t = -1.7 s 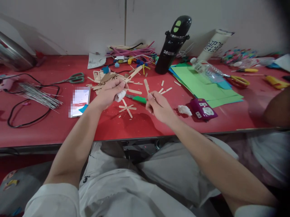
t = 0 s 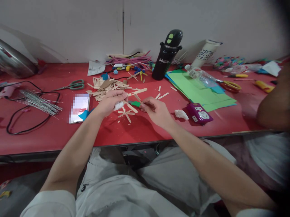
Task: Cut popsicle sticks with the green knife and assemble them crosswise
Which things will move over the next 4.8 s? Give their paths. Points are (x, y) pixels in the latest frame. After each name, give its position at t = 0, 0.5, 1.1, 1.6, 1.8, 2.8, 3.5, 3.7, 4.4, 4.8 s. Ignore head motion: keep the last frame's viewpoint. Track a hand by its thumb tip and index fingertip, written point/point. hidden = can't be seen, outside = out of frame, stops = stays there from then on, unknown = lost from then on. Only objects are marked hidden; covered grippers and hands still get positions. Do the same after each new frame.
large popsicle-stick cross: (132, 94) (137, 100) (137, 100) (137, 97) (131, 91) (137, 95) (136, 97) stops
single popsicle stick: (140, 100) (136, 96) (137, 97) (137, 104) (133, 105) (138, 97) stops
crumpled white tissue: (119, 105) (122, 110) (123, 111) (125, 109) (122, 104) (129, 107) (130, 106) (130, 107) hidden hidden
left hand: (128, 95)/(126, 102) (134, 102)/(133, 104) (138, 103)/(133, 105) (138, 98)/(136, 103) (131, 92)/(131, 97) (134, 96)/(132, 101) (133, 94)/(129, 102) stops
right hand: (141, 104)/(142, 106) (137, 106)/(138, 103) (135, 107)/(135, 107) (136, 104)/(135, 100) (133, 108)/(133, 112) (138, 103)/(138, 107) (137, 105)/(138, 110) (138, 106)/(138, 110) (141, 108)/(138, 107) (141, 109)/(142, 113)

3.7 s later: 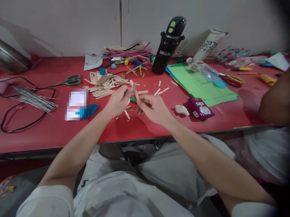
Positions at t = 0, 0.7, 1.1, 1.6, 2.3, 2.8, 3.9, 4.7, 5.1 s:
large popsicle-stick cross: (135, 92) (134, 93) (134, 94) (135, 95) (134, 99) (137, 95) (137, 93) (139, 92) (139, 96)
crumpled white tissue: (128, 102) hidden hidden (129, 103) (124, 108) (130, 106) (132, 104) (132, 105) (130, 107)
left hand: (132, 89)/(128, 97) (133, 89)/(129, 97) (133, 89)/(128, 96) (136, 86)/(129, 98) (135, 95)/(133, 106) (137, 94)/(134, 102) (137, 91)/(132, 102) (138, 94)/(136, 100) (137, 94)/(135, 105)
right hand: (137, 101)/(136, 106) (140, 104)/(136, 103) (139, 105)/(141, 109) (140, 106)/(141, 112) (140, 108)/(142, 113) (142, 102)/(136, 99) (141, 103)/(137, 99) (143, 97)/(139, 97) (144, 101)/(139, 98)

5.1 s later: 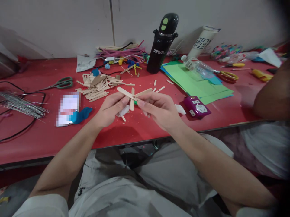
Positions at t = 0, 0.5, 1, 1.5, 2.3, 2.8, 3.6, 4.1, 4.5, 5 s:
large popsicle-stick cross: (133, 98) (131, 96) (133, 94) (133, 95) (131, 94) (129, 94) (127, 95) (131, 93) stops
single popsicle stick: (128, 94) (128, 92) (130, 91) (134, 92) (140, 83) (139, 82) (136, 85) (130, 91) stops
right hand: (137, 104)/(133, 101) (137, 102)/(134, 102) (144, 98)/(138, 97) (144, 96)/(138, 96) (151, 88)/(149, 92) (145, 92)/(145, 93) (143, 96)/(140, 103) (137, 103)/(132, 100) (138, 103)/(132, 103) (137, 102)/(136, 103)

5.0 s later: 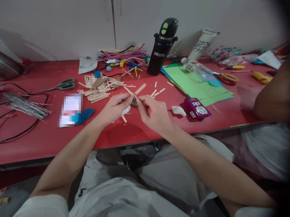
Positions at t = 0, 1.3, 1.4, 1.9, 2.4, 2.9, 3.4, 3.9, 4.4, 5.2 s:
small popsicle-stick star: (124, 118) (124, 118) (124, 118) (124, 118) (124, 118) (124, 118) (124, 118) (120, 114) (123, 105) (125, 100)
large popsicle-stick cross: (133, 95) (129, 92) (130, 94) (132, 95) (134, 95) (127, 91) (129, 99) (119, 89) (118, 87) (121, 89)
single popsicle stick: (132, 94) (130, 94) (131, 95) (132, 95) (134, 95) (127, 90) (129, 98) (119, 88) (118, 87) (121, 87)
crumpled white tissue: (126, 110) (120, 108) (120, 108) (120, 109) (122, 108) (116, 102) hidden hidden hidden hidden
left hand: (137, 99)/(133, 105) (128, 97)/(124, 103) (127, 97)/(122, 104) (129, 94)/(124, 105) (129, 93)/(124, 106) (121, 89)/(116, 101) (125, 96)/(116, 107) (114, 89)/(112, 96) (113, 88)/(112, 97) (115, 88)/(110, 99)
right hand: (138, 103)/(137, 104) (136, 101)/(140, 91) (135, 102)/(137, 92) (140, 98)/(138, 103) (142, 95)/(144, 104) (141, 95)/(146, 106) (142, 96)/(141, 92) (127, 110)/(130, 112) (134, 104)/(133, 106) (136, 101)/(136, 101)

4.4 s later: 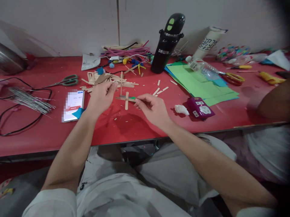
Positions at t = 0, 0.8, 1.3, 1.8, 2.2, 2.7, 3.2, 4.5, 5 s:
small popsicle-stick star: (127, 101) (129, 96) (129, 97) (132, 97) (135, 92) (134, 93) (135, 93) (135, 94) (137, 95)
large popsicle-stick cross: (121, 84) (124, 85) (126, 90) (121, 98) hidden hidden hidden hidden hidden
single popsicle stick: (121, 84) (124, 83) (126, 89) (121, 98) hidden hidden hidden hidden hidden
left hand: (116, 84)/(115, 94) (119, 85)/(113, 95) (121, 86)/(113, 95) (119, 87)/(111, 98) (130, 92)/(129, 105) (134, 98)/(129, 105) (132, 95)/(127, 104) (130, 95)/(124, 103) (129, 95)/(123, 103)
right hand: (137, 101)/(135, 103) (139, 98)/(139, 99) (136, 99)/(138, 101) (137, 99)/(138, 101) (143, 97)/(140, 98) (143, 98)/(138, 99) (144, 98)/(139, 98) (142, 98)/(138, 98) (142, 96)/(141, 98)

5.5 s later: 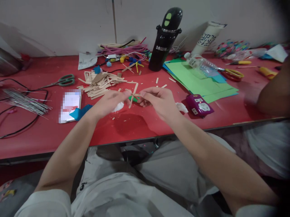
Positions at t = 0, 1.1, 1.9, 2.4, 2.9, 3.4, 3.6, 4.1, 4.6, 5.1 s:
small popsicle-stick star: (133, 95) (133, 92) (134, 100) (134, 101) (134, 99) (134, 100) (135, 98) (134, 97) (133, 93) (133, 95)
left hand: (132, 91)/(129, 106) (131, 97)/(120, 105) (130, 95)/(122, 105) (131, 97)/(124, 106) (130, 95)/(125, 104) (131, 94)/(122, 104) (130, 94)/(121, 104) (130, 95)/(121, 105) (129, 92)/(121, 102) (129, 94)/(122, 105)
right hand: (140, 93)/(140, 95) (140, 95)/(137, 96) (139, 96)/(139, 99) (139, 97)/(138, 101) (141, 96)/(140, 100) (141, 98)/(139, 103) (142, 97)/(139, 101) (143, 98)/(137, 101) (142, 97)/(137, 99) (142, 97)/(136, 98)

